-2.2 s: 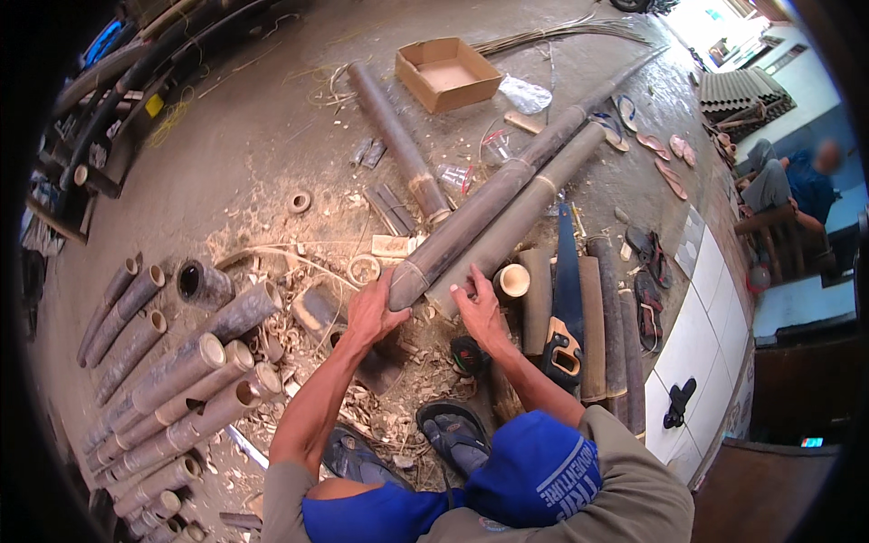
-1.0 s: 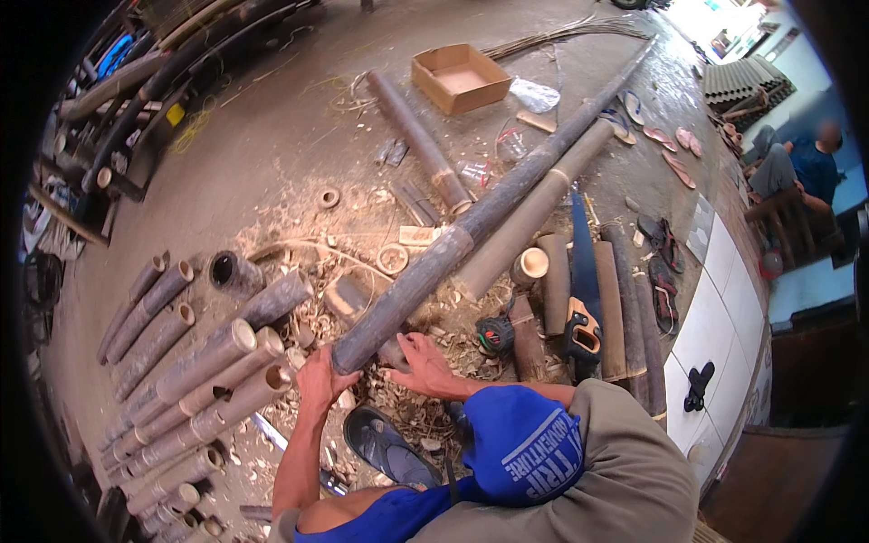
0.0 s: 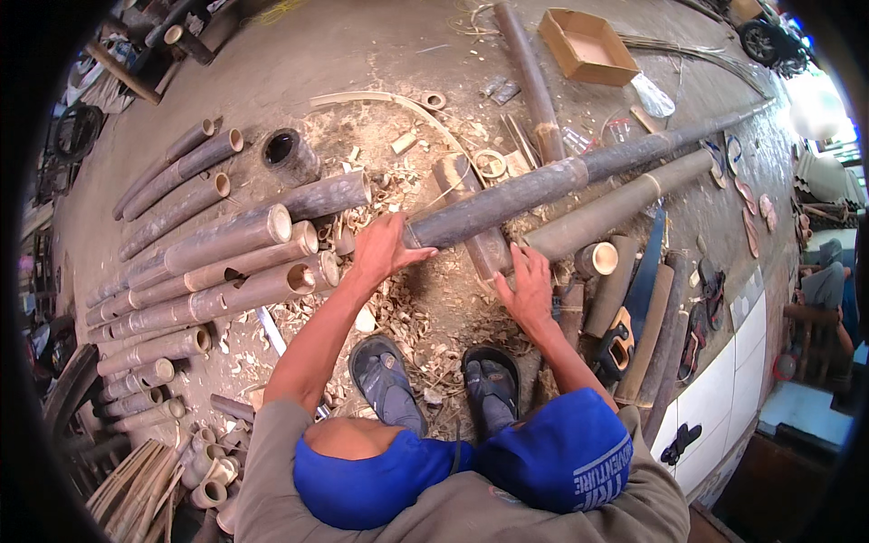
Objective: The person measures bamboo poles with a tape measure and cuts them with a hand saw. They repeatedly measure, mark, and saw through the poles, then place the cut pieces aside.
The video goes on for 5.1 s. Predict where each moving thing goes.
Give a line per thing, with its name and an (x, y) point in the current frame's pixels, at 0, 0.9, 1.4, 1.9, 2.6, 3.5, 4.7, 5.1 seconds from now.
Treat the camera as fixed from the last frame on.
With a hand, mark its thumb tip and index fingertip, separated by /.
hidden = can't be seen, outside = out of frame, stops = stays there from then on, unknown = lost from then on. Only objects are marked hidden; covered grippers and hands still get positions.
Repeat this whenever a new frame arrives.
long dark bamboo pole: (577, 171) (578, 152) (595, 152) (589, 155) stops
hand saw with orange and black handle: (638, 301) (637, 290) (692, 297) (555, 260) (478, 277) (446, 227) (452, 240) (446, 223)
left hand: (434, 255)/(403, 221) (416, 248)/(399, 211) (414, 246)/(404, 207) (435, 240)/(416, 205) (428, 207)/(402, 212) (430, 209)/(405, 209) (427, 243)/(403, 213) (427, 239)/(404, 211)
right hand: (501, 277)/(518, 246) (594, 358)/(628, 324) (694, 366)/(704, 338) (585, 349)/(594, 313) (498, 349)/(511, 314) (462, 295)/(476, 259) (474, 314)/(485, 279) (461, 293)/(474, 258)

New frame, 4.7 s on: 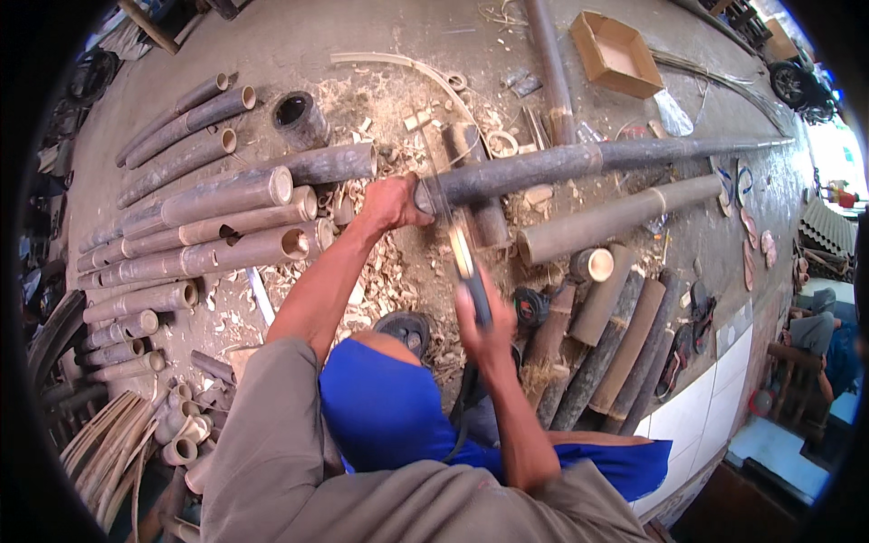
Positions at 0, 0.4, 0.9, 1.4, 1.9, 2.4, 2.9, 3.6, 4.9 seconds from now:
hand saw with orange and black handle: (452, 224) (448, 206) (457, 256) (471, 300) (470, 301) (457, 274) (452, 233) (455, 269) (463, 287)
right hand: (463, 301)/(479, 268) (453, 278)/(471, 246) (465, 333)/(484, 298) (474, 364)/(496, 327) (473, 368)/(495, 331) (463, 338)/(485, 303) (457, 301)/(474, 266) (459, 345)/(479, 310) (464, 349)/(483, 313)

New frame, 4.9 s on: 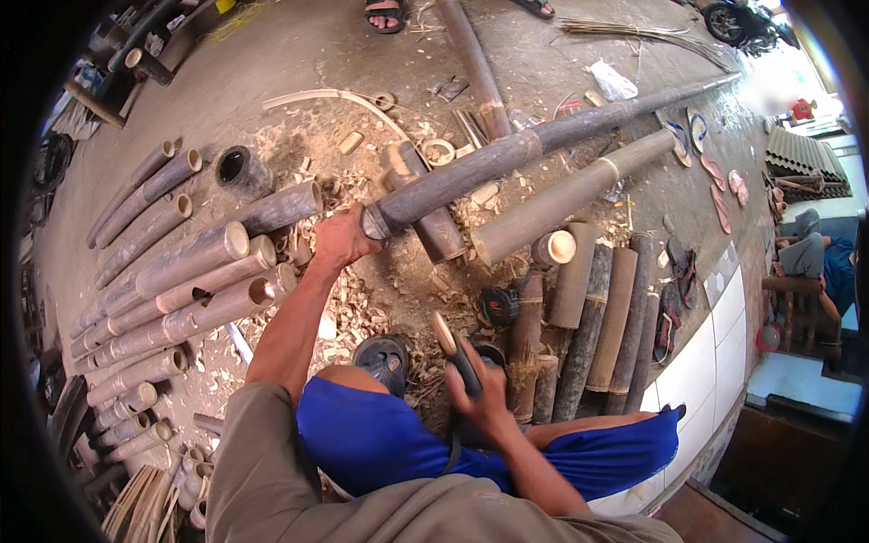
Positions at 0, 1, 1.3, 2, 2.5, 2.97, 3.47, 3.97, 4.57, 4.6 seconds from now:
long dark bamboo pole: (538, 141) (545, 144) (535, 142) (549, 146) (548, 144) (547, 144) (548, 146) stops
hand saw with orange and black handle: (429, 301) (418, 269) (444, 324) (408, 239) (406, 239) (407, 244) (410, 248) (417, 266) (404, 239) (404, 237)
right hand: (444, 361)/(454, 322) (435, 331)/(445, 296) (462, 378)/(471, 344) (430, 307)/(439, 276) (426, 306)/(434, 275) (425, 300)/(433, 272) (430, 310)/(438, 280) (438, 332)/(448, 300) (423, 303)/(434, 273) (422, 299)/(434, 268)

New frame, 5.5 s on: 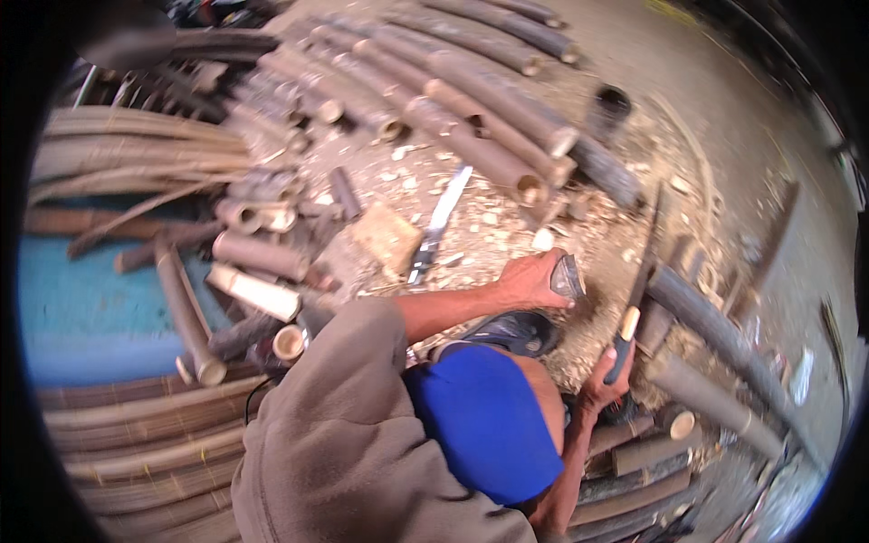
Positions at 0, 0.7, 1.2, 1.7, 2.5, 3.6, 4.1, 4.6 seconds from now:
long dark bamboo pole: (740, 356) (740, 356) (740, 356) (740, 356) (748, 376) (717, 372) (670, 341) (625, 286)
hand saw with orange and black handle: (638, 288) (636, 290) (619, 296) (745, 362) (692, 464) stops
small bamboo end offcut: (566, 278) (341, 253) (359, 267) hidden hidden hidden hidden hidden
left hand: (566, 303)/(557, 252) (356, 254)/(320, 238) (374, 285)/(355, 256) (619, 290)/(647, 252) (588, 280)/(604, 244) (599, 314)/(621, 279) (425, 233)/(453, 201) (403, 195)/(419, 153)
right hand: (613, 350)/(634, 337) (619, 352)/(637, 338) (583, 353)/(616, 333) (709, 424)/(725, 408) (661, 427)/(675, 445) (516, 278)/(509, 275) (733, 372)/(719, 354) (680, 301)/(667, 292)

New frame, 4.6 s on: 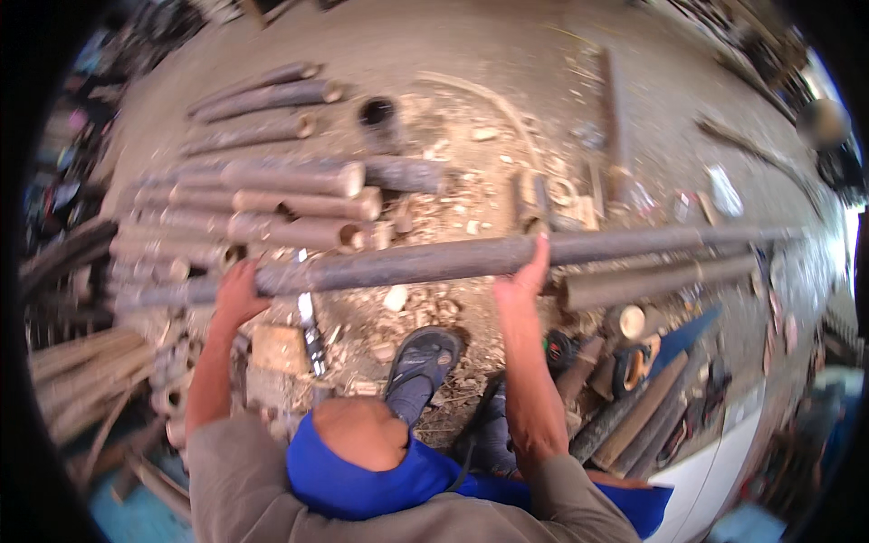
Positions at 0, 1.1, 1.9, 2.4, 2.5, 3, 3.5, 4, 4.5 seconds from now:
long dark bamboo pole: (489, 257) (410, 262) (397, 267) (362, 276) stops
green and black tape measure: (558, 349) (558, 349) (558, 349) (558, 349) (558, 349) (554, 350) (454, 332) (472, 328) (488, 304)
left hand: (266, 301)/(258, 257) (367, 285)/(359, 243) (312, 292)/(291, 268) (323, 343)/(311, 325) (321, 332)/(309, 312) (349, 309)/(330, 289) (451, 325)/(454, 325) (359, 318)/(365, 315) (305, 309)/(303, 304)
right hand: (547, 234)/(535, 233) (496, 237)/(484, 237) (517, 267)/(506, 267) (596, 250)/(591, 247) (622, 255)/(620, 252) (553, 365)/(561, 326) (455, 338)/(453, 310) (477, 341)/(468, 301) (495, 307)/(486, 282)

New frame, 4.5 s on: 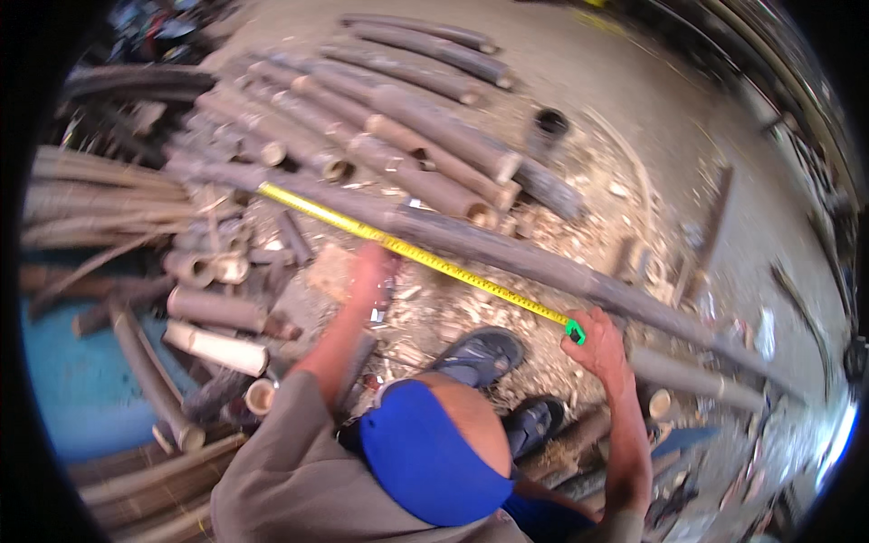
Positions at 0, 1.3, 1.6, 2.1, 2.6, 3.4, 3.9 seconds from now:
green and black tape measure: (576, 333) (575, 302) (570, 297) (572, 287) (593, 292) (622, 309) (610, 309)
left hand: (393, 257)/(391, 251) (330, 198)/(335, 198) (317, 190)/(322, 192) (312, 188)/(319, 190) (312, 185)/(315, 190) (321, 183)/(319, 193) (309, 181)/(311, 191)
right hand: (570, 338)/(573, 313) (571, 308)/(575, 280) (566, 301)/(572, 275) (566, 294)/(570, 269) (582, 300)/(586, 273) (607, 314)/(617, 289) (588, 315)/(599, 288)

